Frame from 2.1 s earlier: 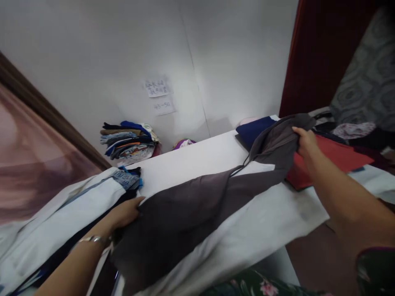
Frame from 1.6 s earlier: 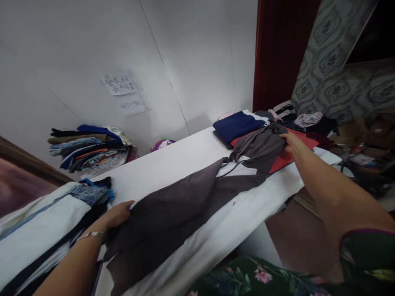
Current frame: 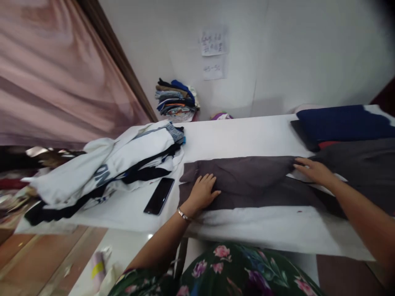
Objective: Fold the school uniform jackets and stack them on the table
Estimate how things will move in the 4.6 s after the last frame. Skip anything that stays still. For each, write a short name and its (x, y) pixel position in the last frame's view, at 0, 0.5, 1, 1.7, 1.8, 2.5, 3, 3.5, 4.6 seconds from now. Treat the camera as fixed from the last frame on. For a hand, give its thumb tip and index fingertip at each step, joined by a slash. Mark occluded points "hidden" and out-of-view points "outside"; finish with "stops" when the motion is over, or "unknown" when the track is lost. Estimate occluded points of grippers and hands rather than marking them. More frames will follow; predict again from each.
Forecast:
gray and white hooded jacket: (275, 189) (272, 187) (272, 186) (263, 189) (253, 189) (250, 191) (250, 186) stops
left hand: (219, 191)/(217, 178) (190, 187)/(180, 180) (187, 181)/(180, 172) (198, 183)/(202, 176) (198, 181)/(201, 177) (201, 166)/(201, 164) (206, 159)/(206, 156) (208, 157)/(205, 158) (203, 161)/(200, 164)
right hand: (291, 166)/(288, 159) (267, 192)/(262, 177) (266, 192)/(260, 178) (264, 190)/(258, 178) (264, 190)/(258, 178) (292, 153)/(286, 148) (288, 155)/(288, 156) (289, 157)/(290, 158) (292, 156)/(292, 157)

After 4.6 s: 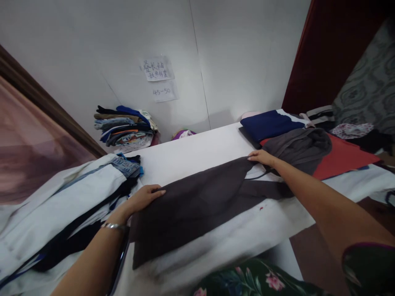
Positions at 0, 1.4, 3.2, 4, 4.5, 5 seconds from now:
gray and white hooded jacket: (219, 201) (223, 194) (218, 199) (208, 212) (211, 206) (205, 210)
left hand: (166, 192)/(163, 197) (179, 194)/(180, 185) (182, 195)/(182, 185) (194, 179)/(195, 181) (201, 165)/(204, 162) (184, 196)/(185, 185)
right hand: (246, 159)/(247, 160) (244, 156)/(245, 159) (312, 116)/(310, 121) (267, 199)/(259, 190) (275, 198)/(272, 180) (276, 203)/(259, 187)

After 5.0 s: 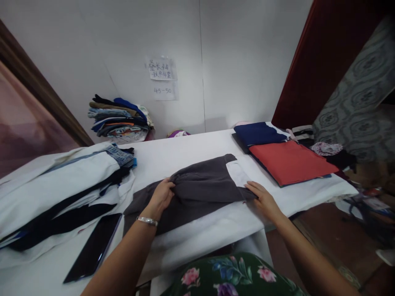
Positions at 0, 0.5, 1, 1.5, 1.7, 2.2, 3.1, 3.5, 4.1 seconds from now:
left hand: (176, 186)/(178, 177) (177, 182)/(181, 171) (194, 186)/(188, 178) (193, 185)/(189, 178) (191, 185)/(187, 179) (191, 185)/(187, 180) (200, 196)/(201, 184) (192, 194)/(197, 185) (173, 196)/(182, 188)
right hand: (257, 199)/(244, 185) (255, 201)/(246, 185) (247, 205)/(245, 188) (223, 164)/(223, 148) (215, 160)/(217, 149) (223, 160)/(222, 157) (247, 194)/(241, 185) (242, 194)/(234, 184) (247, 194)/(235, 185)

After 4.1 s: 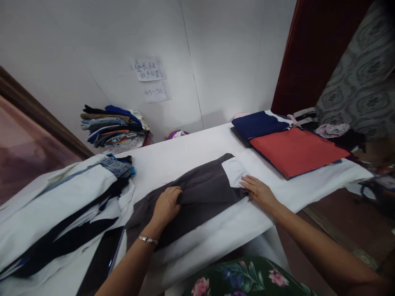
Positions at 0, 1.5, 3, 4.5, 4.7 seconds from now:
left hand: (175, 203)/(183, 193) (195, 190)/(187, 182) (190, 193)/(189, 184) (140, 216)/(140, 214) (145, 211)/(135, 202)
right hand: (252, 191)/(238, 184) (219, 174)/(219, 165) (210, 181)/(209, 174) (234, 171)/(239, 163) (240, 166)/(241, 155)

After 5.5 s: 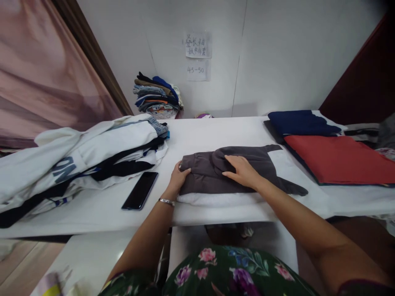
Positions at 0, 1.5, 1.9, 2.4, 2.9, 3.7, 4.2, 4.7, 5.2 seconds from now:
left hand: (191, 169)/(185, 160) (229, 156)/(224, 155) (223, 153)/(221, 155) (229, 164)/(227, 154) (226, 166)/(223, 156) (226, 166)/(223, 155) (227, 165)/(224, 155) (228, 177)/(228, 159) (229, 180)/(225, 159)
right hand: (224, 174)/(222, 158) (225, 179)/(223, 178) (219, 188)/(215, 174) (253, 153)/(250, 147) (265, 149)/(267, 144) (306, 175)/(304, 172) (302, 181)/(300, 175) (282, 187)/(278, 176) (235, 167)/(233, 158)

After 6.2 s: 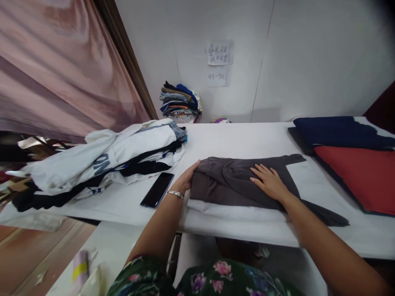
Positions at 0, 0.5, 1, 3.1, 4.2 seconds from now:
gray and white hooded jacket: (248, 187) (243, 182) (235, 182) (290, 187) (279, 191)
left hand: (200, 161)/(207, 168) (202, 164)/(197, 150) (198, 165)/(197, 164) (304, 191)/(298, 174) (282, 162)/(272, 157)

